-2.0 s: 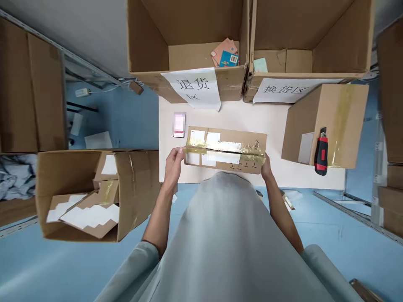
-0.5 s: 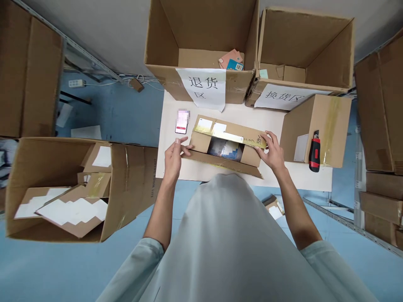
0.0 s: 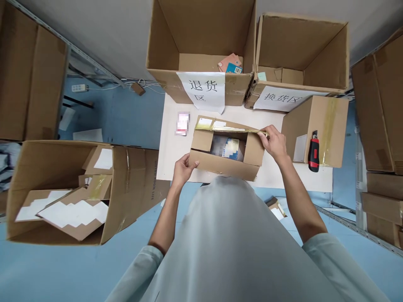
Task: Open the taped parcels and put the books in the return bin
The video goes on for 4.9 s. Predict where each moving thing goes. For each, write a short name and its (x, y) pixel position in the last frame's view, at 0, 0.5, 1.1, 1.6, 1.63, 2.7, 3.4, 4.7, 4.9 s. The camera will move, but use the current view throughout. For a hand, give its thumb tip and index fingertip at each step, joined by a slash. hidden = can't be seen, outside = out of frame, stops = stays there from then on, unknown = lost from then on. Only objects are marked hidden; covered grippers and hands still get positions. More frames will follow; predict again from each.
cardboard parcel with labels along its taped seam: (227, 147) (228, 150) (228, 146) (226, 146) (226, 145) (219, 144) (225, 149) (219, 159) (219, 159)
blue, white and yellow book: (228, 148) (228, 148) (228, 148) (228, 148) (228, 148) (226, 150) (234, 145) (221, 123) (233, 127)
left hand: (201, 162)/(196, 155) (200, 170)/(197, 168) (218, 167)/(224, 156) (196, 157)/(190, 145) (195, 156)/(189, 144) (240, 151)/(240, 150) (221, 144)/(221, 146) (222, 164)/(216, 152) (201, 139)/(208, 134)
right hand: (261, 128)/(261, 134) (255, 127)/(263, 132) (236, 167)/(236, 161) (250, 171)/(257, 155) (250, 170)/(257, 154) (249, 173)/(254, 157) (250, 172)/(258, 156) (245, 129)/(253, 119) (258, 133)/(264, 122)

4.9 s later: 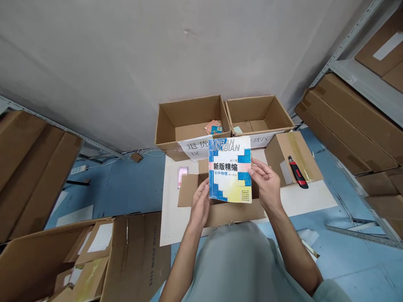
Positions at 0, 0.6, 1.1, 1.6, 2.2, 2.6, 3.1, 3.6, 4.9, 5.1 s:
blue, white and yellow book: (230, 169) (235, 168) (242, 174) (240, 172) (238, 178) (241, 178) (241, 189) (247, 185) (234, 186) (222, 146)
left hand: (210, 184)/(213, 179) (231, 174)/(226, 169) (243, 174)/(236, 166) (238, 172)/(235, 176) (251, 184)/(242, 175) (234, 178)/(229, 172) (225, 177)/(229, 177) (226, 178)/(220, 185) (216, 175)/(222, 177) (221, 146)/(209, 137)
right hand: (247, 168)/(249, 160) (258, 171)/(255, 165) (262, 167)/(254, 163) (264, 163)/(258, 160) (258, 171)/(250, 170) (267, 170)/(258, 168) (263, 176)/(261, 175) (264, 174)/(266, 169) (264, 171)/(253, 175) (244, 141)/(240, 134)

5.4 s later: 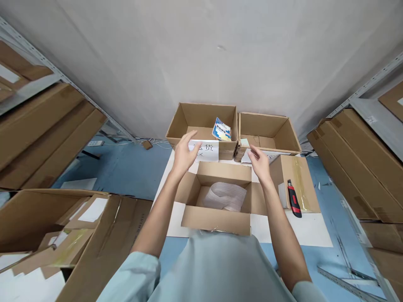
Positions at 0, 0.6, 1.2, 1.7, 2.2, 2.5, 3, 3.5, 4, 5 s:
cardboard parcel with labels along its taped seam: (220, 198) (217, 195) (244, 246) outside hidden hidden hidden hidden hidden hidden
cardboard parcel with yellow tape and side labels: (295, 184) (295, 184) (295, 184) (295, 184) (295, 184) (295, 184) (295, 184) (295, 184) (292, 179) (247, 190)
red and black utility knife: (294, 200) (294, 200) (294, 200) (294, 200) (294, 200) (294, 200) (294, 200) (295, 195) (319, 191) (271, 209)
white translucent wrapping sheet: (225, 196) (220, 194) (252, 252) outside hidden hidden hidden hidden hidden hidden
left hand: (204, 140)/(198, 132) (188, 196)/(183, 194) (199, 222)/(197, 219) outside outside outside (281, 253)/(282, 253) (265, 211)/(267, 211) (288, 201)/(282, 195) (235, 200)/(226, 195)
right hand: (248, 149)/(248, 146) (257, 204)/(261, 206) (294, 285)/(290, 284) outside unknown

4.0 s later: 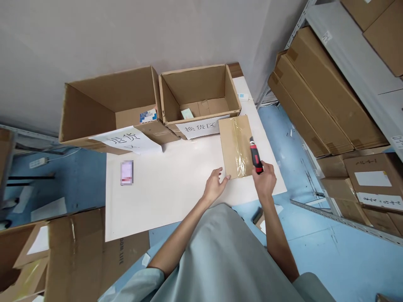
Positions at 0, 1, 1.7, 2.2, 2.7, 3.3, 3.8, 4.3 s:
cardboard parcel with yellow tape and side labels: (237, 147) (186, 176) (161, 175) (162, 178) (172, 175) (173, 183) (179, 187) (172, 178)
red and black utility knife: (256, 157) (181, 205) (193, 196) (210, 189) (180, 199) stops
left hand: (227, 176)/(224, 170) (166, 195)/(162, 189) (121, 191)/(125, 184) (126, 200)/(128, 192) (154, 213)/(152, 205) (137, 202)/(138, 191) (144, 216)/(149, 208) (141, 212)/(143, 205)
right hand: (254, 167)/(257, 162) (188, 206)/(195, 205) (206, 192)/(216, 190) (225, 191)/(230, 188) (199, 181)/(201, 173) (192, 185)/(194, 176) (204, 200)/(206, 196) (196, 197)/(200, 192)

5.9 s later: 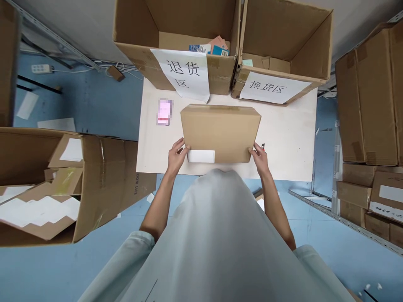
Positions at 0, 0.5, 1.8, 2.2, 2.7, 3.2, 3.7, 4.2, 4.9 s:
cardboard parcel with yellow tape and side labels: (220, 134) (218, 143) (233, 141) (218, 143) (203, 138) (207, 140) (215, 143) (228, 132) (229, 140)
left hand: (190, 147)/(189, 140) (189, 147)/(189, 142) (225, 164)/(217, 144) (193, 145)/(189, 143) (170, 146)/(166, 144) (176, 146)/(175, 147) (180, 151)/(187, 156) (188, 133)/(187, 131) (198, 135)/(192, 133)
right hand: (248, 148)/(248, 140) (244, 152)/(243, 146) (260, 154)/(255, 157) (244, 153)/(243, 153) (211, 168)/(214, 148) (230, 162)/(231, 149) (236, 170)/(238, 158) (266, 137)/(267, 127) (270, 141)/(265, 143)

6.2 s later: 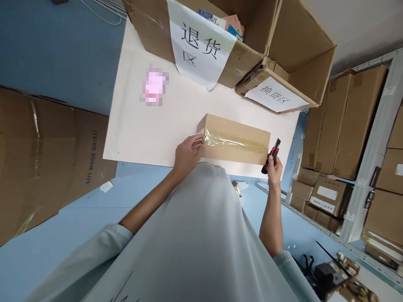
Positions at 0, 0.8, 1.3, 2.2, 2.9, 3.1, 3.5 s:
cardboard parcel with yellow tape and side labels: (235, 140) (226, 141) (224, 142) (230, 146) (237, 147) (238, 147) (233, 145)
red and black utility knife: (271, 156) (226, 148) (223, 148) (235, 152) (266, 155) (273, 157) (286, 161)
left hand: (206, 144)/(206, 136) (205, 147)/(209, 136) (204, 151)/(208, 138) (205, 151)/(207, 140) (213, 147)/(207, 136) (216, 147)/(208, 136) (216, 145)/(207, 133)
right hand: (272, 154)/(268, 156) (223, 149)/(229, 149) (225, 149)/(226, 147) (246, 154)/(239, 152) (270, 156)/(263, 152) (274, 157)/(269, 156) (286, 161)/(284, 162)

